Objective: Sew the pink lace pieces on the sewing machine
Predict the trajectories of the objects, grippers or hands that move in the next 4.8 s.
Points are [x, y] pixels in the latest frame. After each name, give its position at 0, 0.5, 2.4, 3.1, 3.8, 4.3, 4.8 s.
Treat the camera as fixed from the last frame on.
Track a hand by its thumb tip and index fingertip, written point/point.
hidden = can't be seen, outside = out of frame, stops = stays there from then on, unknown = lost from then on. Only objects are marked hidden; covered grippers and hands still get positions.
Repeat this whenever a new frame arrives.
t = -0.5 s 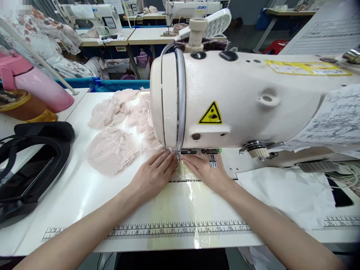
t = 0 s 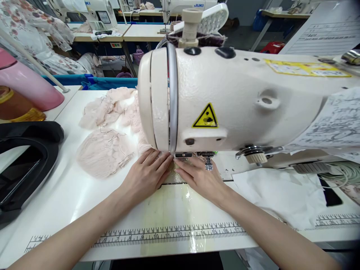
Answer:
pink lace piece: hidden hidden [5, 133] [174, 203] [168, 194] [168, 193] [167, 191]
left hand: [170, 168]/[173, 157] [170, 167]/[172, 156] outside [174, 172]/[174, 168] [168, 180]/[176, 159] [166, 179]/[175, 158] [167, 177]/[175, 157]
right hand: [179, 167]/[176, 160] [175, 168]/[176, 156] [185, 160]/[187, 157] [199, 156]/[189, 157] [187, 168]/[180, 160] [186, 168]/[177, 159] [191, 160]/[181, 157]

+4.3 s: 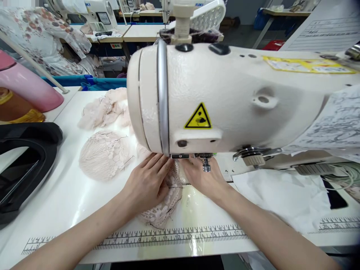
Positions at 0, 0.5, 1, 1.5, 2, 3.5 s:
pink lace piece: [165, 195] [165, 193] [158, 183] [164, 172] [163, 168] [159, 162]
left hand: [164, 180]/[173, 159] [164, 179]/[174, 157] [151, 238]/[156, 229] [158, 194]/[165, 189] [161, 180]/[169, 182] [162, 179]/[173, 172]
right hand: [184, 169]/[175, 160] [190, 160]/[179, 158] [188, 176]/[182, 184] [192, 177]/[188, 185] [180, 184]/[176, 185] [181, 173]/[176, 172]

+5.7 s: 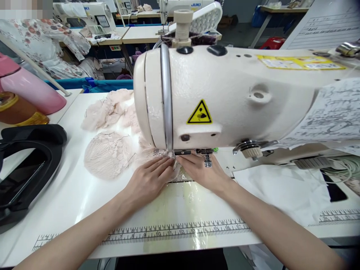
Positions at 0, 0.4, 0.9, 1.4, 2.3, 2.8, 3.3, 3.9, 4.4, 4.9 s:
pink lace piece: [152, 158] [151, 158] [151, 157] [154, 155] [153, 154] [150, 151] [147, 148] [148, 147] [147, 145] [146, 143]
left hand: [169, 174]/[176, 169] [165, 170]/[169, 168] [164, 169]/[170, 163] [169, 172]/[175, 158] [167, 173]/[178, 161] [164, 170]/[174, 160] [166, 170]/[172, 158] [169, 171]/[174, 157] [171, 170]/[174, 156] [168, 170]/[172, 160]
right hand: [189, 162]/[177, 158] [178, 168]/[171, 169] [180, 166]/[174, 169] [184, 162]/[179, 161] [188, 159]/[181, 158] [179, 166]/[173, 170] [181, 165]/[175, 169] [191, 160]/[181, 160] [189, 158]/[175, 156] [177, 169]/[173, 160]

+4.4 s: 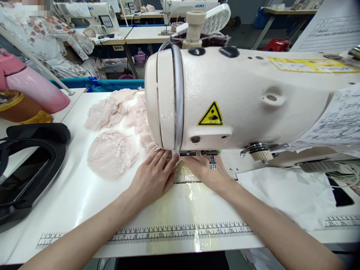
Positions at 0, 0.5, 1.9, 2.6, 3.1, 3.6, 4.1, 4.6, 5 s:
pink lace piece: [112, 154] [112, 154] [112, 154] [172, 197] [175, 207] [174, 210] [163, 193] [160, 177] [159, 172]
left hand: [174, 171]/[177, 157] [171, 171]/[175, 160] [172, 168]/[176, 156] outside/[196, 238] [151, 134]/[148, 139] [175, 176]/[168, 172] [162, 157]/[159, 157] [176, 181]/[183, 166] [175, 172]/[180, 158]
right hand: [192, 159]/[178, 156] [180, 170]/[176, 160] [189, 161]/[185, 153] [191, 157]/[187, 156] [195, 160]/[186, 160] [186, 175]/[183, 168] [187, 165]/[183, 166] [193, 168]/[183, 165] [193, 165]/[182, 159]

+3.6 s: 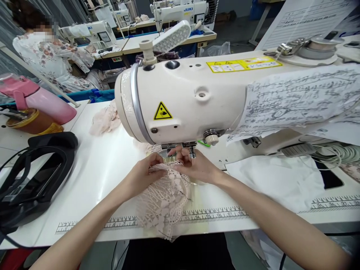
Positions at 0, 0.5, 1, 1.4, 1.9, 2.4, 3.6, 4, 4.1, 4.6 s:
pink lace piece: [164, 198] [156, 185] [153, 171] [153, 167] [153, 166] [153, 166] [155, 158] stops
left hand: [165, 169]/[160, 166] [155, 153]/[153, 154] [167, 174]/[173, 160] [166, 166]/[171, 154] [166, 166]/[171, 154] [166, 165]/[171, 152] [150, 162]/[157, 169] [163, 168]/[171, 156] stops
right hand: [173, 167]/[172, 161] [177, 159]/[174, 160] [182, 161]/[174, 160] [183, 159]/[173, 154] [184, 160]/[170, 157] [181, 157]/[172, 153] [174, 164]/[169, 161] [174, 162]/[171, 169] stops

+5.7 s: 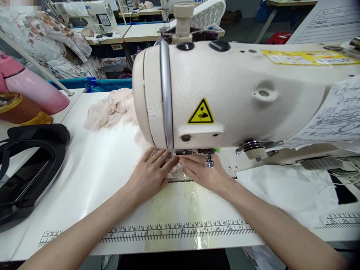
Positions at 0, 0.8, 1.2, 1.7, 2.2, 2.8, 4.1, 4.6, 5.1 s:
left hand: [170, 169]/[178, 156] [163, 168]/[176, 158] [164, 169]/[173, 157] [166, 171]/[172, 156] [170, 171]/[172, 155] [173, 170]/[173, 154] [163, 171]/[160, 178] [169, 182]/[177, 162] [160, 179]/[175, 160]
right hand: [186, 165]/[181, 162] [181, 164]/[174, 167] [180, 165]/[175, 170] [182, 164]/[177, 170] [185, 162]/[181, 163] [188, 163]/[180, 156] [175, 179]/[175, 179] [178, 178]/[176, 186] [170, 182]/[170, 187]

